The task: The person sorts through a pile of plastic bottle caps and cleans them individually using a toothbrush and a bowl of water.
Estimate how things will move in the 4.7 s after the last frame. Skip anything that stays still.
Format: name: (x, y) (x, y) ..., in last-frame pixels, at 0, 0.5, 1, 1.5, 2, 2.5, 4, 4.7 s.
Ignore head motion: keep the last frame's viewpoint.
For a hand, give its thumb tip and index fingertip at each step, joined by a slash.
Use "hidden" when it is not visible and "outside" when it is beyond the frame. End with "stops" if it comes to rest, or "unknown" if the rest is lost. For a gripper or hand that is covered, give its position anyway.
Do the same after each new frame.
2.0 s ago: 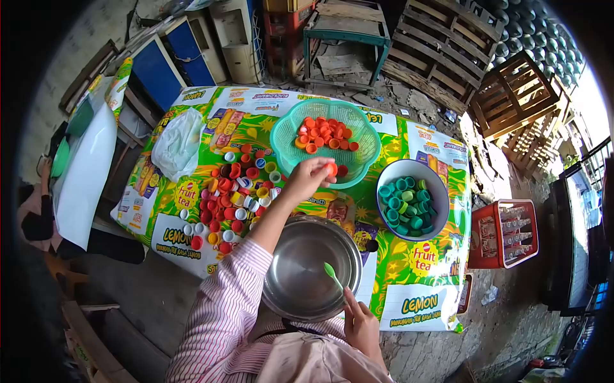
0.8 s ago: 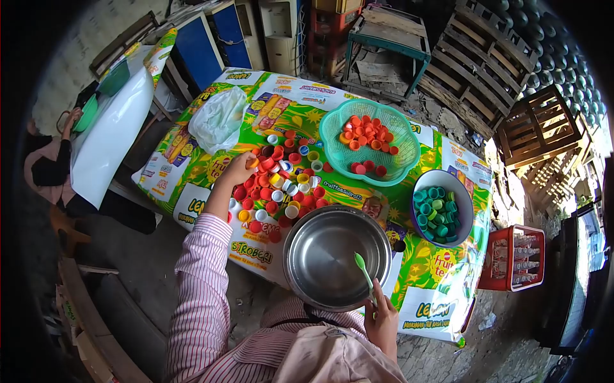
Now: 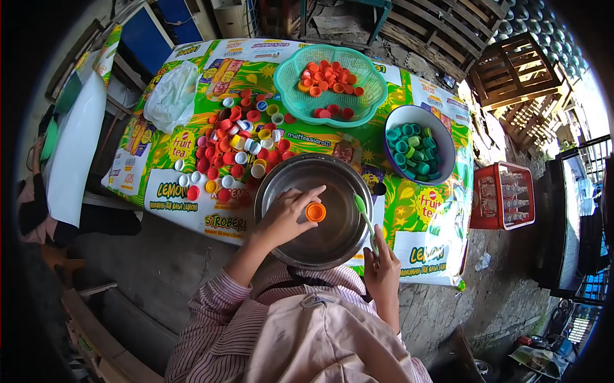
green and white toothbrush: (368, 222) (366, 222) (313, 200) (326, 197) (386, 212) (392, 220) (348, 223) (347, 224)
small orange bottle cap: (316, 212) (316, 207) (320, 210) (322, 213) (384, 225) (382, 229) stops
left hand: (313, 224)/(324, 186) (314, 218)/(321, 178) (319, 221)/(294, 163) (321, 223)/(292, 162) (316, 218)/(297, 165) (317, 218)/(307, 166) (324, 216)/(305, 163) (312, 208)/(316, 184)
right hand: (366, 251)/(377, 226) (365, 251)/(376, 226) (324, 221)/(333, 222) (327, 219)/(333, 218) (387, 230)/(390, 233) (379, 235)/(384, 231) (359, 251)/(359, 226) (351, 257)/(353, 230)

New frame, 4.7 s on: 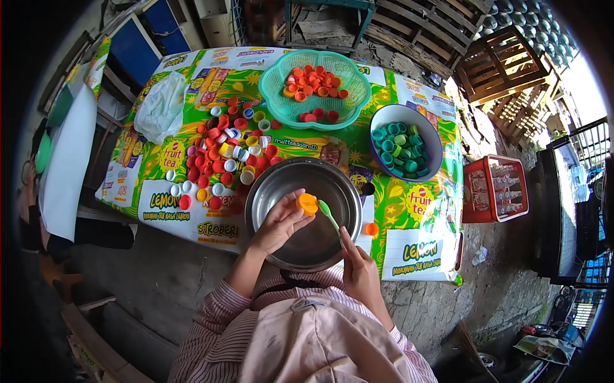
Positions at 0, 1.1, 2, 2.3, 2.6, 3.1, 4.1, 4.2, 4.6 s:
green and white toothbrush: (336, 225) (338, 220) (325, 226) (322, 224) (320, 229) (325, 232) (326, 232) (317, 234) (319, 231)
left hand: (301, 211)/(304, 187) (296, 202)/(312, 202) (298, 214)/(309, 201) (292, 205)/(305, 203) (294, 206)/(307, 202) (295, 209)/(306, 200) (290, 199)/(316, 198) (290, 198)/(316, 197) (294, 198)/(315, 203)
right hand: (342, 257)/(342, 230) (346, 251)/(348, 224) (336, 262)/(336, 231) (328, 258)/(331, 228) (331, 264)/(329, 236) (332, 267)/(333, 239) (332, 269)/(329, 242) (331, 268)/(329, 242) (326, 267)/(323, 238)

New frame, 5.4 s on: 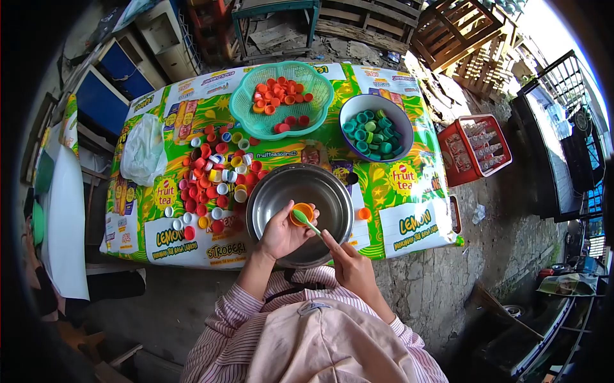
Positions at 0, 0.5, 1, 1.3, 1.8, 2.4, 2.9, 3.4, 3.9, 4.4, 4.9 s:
green and white toothbrush: (315, 229) (313, 228) (335, 216) (322, 216) (329, 226) (373, 215) (367, 206) (345, 213) (352, 225) (351, 228) (354, 222)
large yellow-orange bottle cap: (301, 214) (300, 214) (303, 210) (302, 209) (268, 121) (267, 96) stops
small orange bottle cap: (364, 214) (364, 214) (364, 214) (364, 214) (364, 214) (364, 214) (362, 212) (306, 210) (306, 208) stops
left hand: (289, 200)/(312, 206) (287, 193)/(314, 212) (291, 189)/(315, 208) (291, 189)/(315, 207) (260, 111)/(269, 112) (301, 157)/(307, 147) (289, 215)/(292, 200) (306, 217)/(306, 201) (304, 216)/(310, 195) (301, 216)/(300, 212) (300, 209)/(297, 206)
right hand: (335, 255)/(327, 230) (333, 255)/(324, 230) (345, 248)/(345, 221) (337, 245)/(332, 219) (342, 254)/(337, 230) (367, 229)/(374, 226) (360, 221)/(363, 221) (331, 234)/(335, 215) (339, 245)/(344, 229) (338, 249)/(342, 231) (340, 247)/(349, 226)

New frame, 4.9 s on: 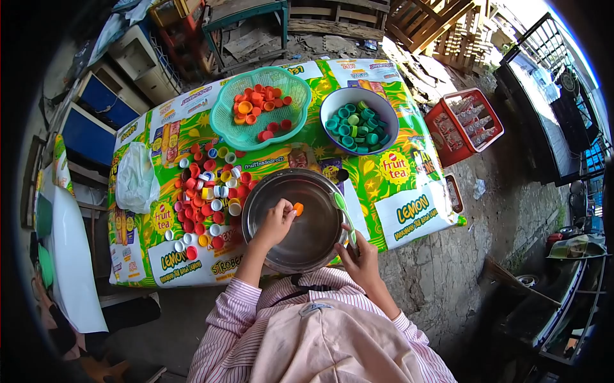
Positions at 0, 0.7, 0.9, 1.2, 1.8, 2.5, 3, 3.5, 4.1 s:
green and white toothbrush: (348, 220) (320, 216) (309, 222) (316, 217) (315, 218) (312, 218) (305, 224) (318, 214) (321, 220)
right hand: (338, 247)/(344, 224) (333, 242)/(327, 215) (329, 245)/(321, 219) (330, 243)/(325, 217) (331, 244)/(325, 217) (328, 243)/(321, 217) (322, 249)/(314, 223) (332, 243)/(328, 215) (332, 251)/(330, 223)

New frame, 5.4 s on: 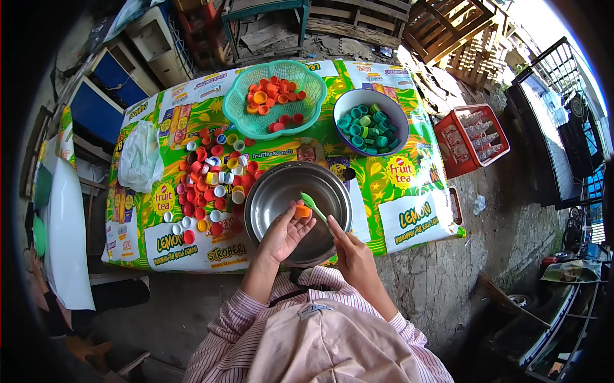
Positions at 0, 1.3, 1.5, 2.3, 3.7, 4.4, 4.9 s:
green and white toothbrush: (320, 214) (328, 198) (324, 194) (309, 221) (324, 224) (319, 233) (332, 221)
small orange bottle cap: (303, 212) (304, 205) (303, 206) (284, 201) hidden hidden hidden
white bottle cap: hidden hidden hidden hidden hidden (225, 194) (268, 183)
left hand: (287, 203)/(301, 203) (288, 200)/(301, 199) (289, 199)/(301, 197) (290, 212)/(287, 191) (240, 205)/(242, 195) (227, 200)/(224, 190) (257, 188)/(262, 161)
right hand: (335, 244)/(332, 217) (331, 231)/(335, 202) (327, 224)/(332, 193) (325, 247)/(320, 218) (333, 251)/(338, 222) (325, 259)/(331, 232) (337, 248)/(342, 220)

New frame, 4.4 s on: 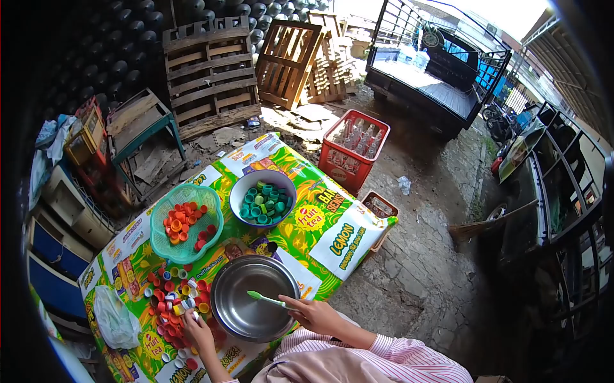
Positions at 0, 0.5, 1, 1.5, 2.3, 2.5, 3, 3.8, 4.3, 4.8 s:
green and white toothbrush: (272, 301) (275, 287) (285, 278) (272, 291) (264, 295) (264, 295) (264, 296) (236, 282) (237, 280) (232, 344)
white bottle cap: (195, 315) (214, 288) (197, 321) (189, 325) stops
large orange bottle cap: hidden hidden hidden hidden hidden hidden (176, 300) (235, 312) (233, 309) (223, 325)
small white bottle cap: hidden hidden hidden hidden hidden hidden (173, 299) (218, 325) (202, 355) (196, 355)
left hand: (199, 319)/(192, 312) (209, 295)/(201, 275) (206, 320)/(181, 311) (194, 323)/(177, 313) (181, 316)/(165, 303) (183, 315)/(174, 308) (180, 307)/(173, 304) (230, 331)/(222, 332) (214, 355)/(205, 352) (207, 318)/(213, 303)
right hand: (291, 316)/(280, 294) (293, 303)/(281, 282) (301, 293)/(290, 276) (288, 306)/(276, 290) (280, 310)/(268, 293) unknown

